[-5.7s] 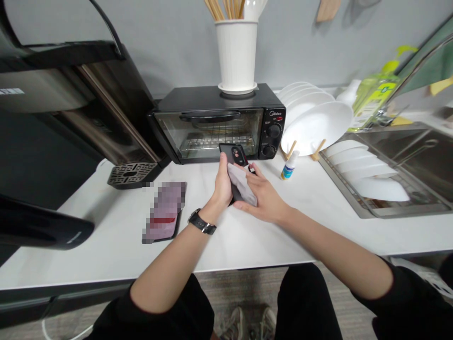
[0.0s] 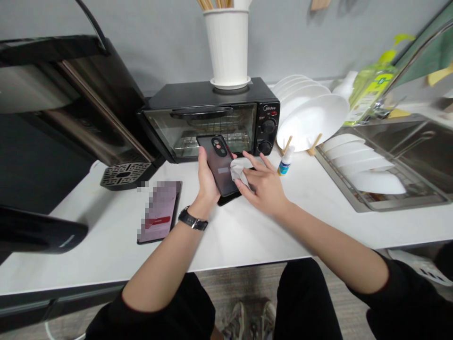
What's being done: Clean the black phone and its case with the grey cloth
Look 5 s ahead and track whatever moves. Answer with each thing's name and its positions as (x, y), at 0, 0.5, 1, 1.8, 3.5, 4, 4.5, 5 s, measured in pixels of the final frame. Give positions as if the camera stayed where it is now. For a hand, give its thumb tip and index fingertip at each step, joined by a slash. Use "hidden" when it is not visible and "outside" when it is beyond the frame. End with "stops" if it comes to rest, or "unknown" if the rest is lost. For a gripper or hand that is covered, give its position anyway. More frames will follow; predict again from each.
black phone: (220, 165) (242, 179) (241, 183) (234, 173) (216, 163) (243, 182) (215, 163) (242, 181)
grey cloth: (240, 171) (245, 164) (241, 168) (234, 182) (236, 172) (240, 170) (239, 174) (247, 169)
left hand: (204, 147)/(231, 150) (234, 153)/(256, 153) (236, 153)/(250, 149) (219, 151)/(242, 153) (192, 147)/(221, 149) (231, 152)/(248, 153) (196, 146)/(226, 150) (232, 152)/(249, 154)
right hand: (237, 181)/(237, 185) (231, 186)/(238, 159) (231, 188)/(236, 178) (229, 202)/(232, 196) (235, 183)/(228, 169) (229, 192)/(230, 165) (236, 182)/(230, 179) (228, 196)/(232, 159)

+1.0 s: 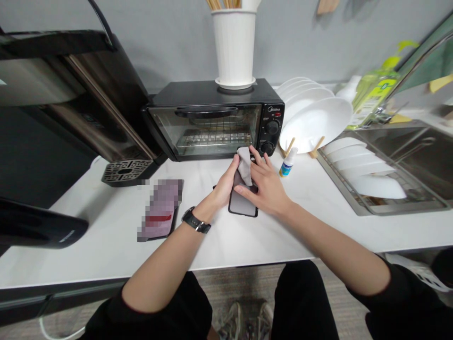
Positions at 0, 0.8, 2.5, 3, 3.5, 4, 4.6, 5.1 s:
black phone: (243, 183) (236, 173) (219, 162) (246, 182) (218, 162) (244, 181) (236, 173) (242, 174)
grey cloth: (244, 168) (237, 181) (238, 172) (243, 170) (242, 174) (250, 169) (248, 168) (253, 172)
left hand: (239, 153)/(253, 149) (222, 150)/(245, 152) (196, 145)/(224, 148) (234, 151)/(251, 153) (200, 145)/(229, 149) (235, 152)/(252, 154) (221, 149)/(246, 149) (229, 150)/(251, 151)
right hand: (234, 187)/(238, 177) (232, 201)/(234, 195) (238, 182)/(231, 168) (232, 191)/(232, 164) (238, 182)/(233, 178) (231, 195)/(236, 158) (237, 183)/(234, 162) (249, 173)/(242, 166)

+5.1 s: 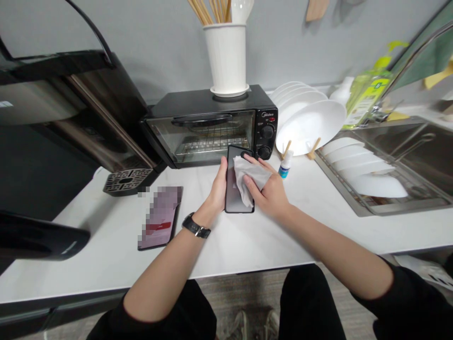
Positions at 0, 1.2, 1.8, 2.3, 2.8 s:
grey cloth: (249, 178) (233, 175) (236, 174) (236, 173) (240, 170)
right hand: (245, 178)/(238, 172) (229, 200)/(236, 196) (229, 202)/(227, 182) (229, 199)/(232, 188) (233, 191)/(233, 163)

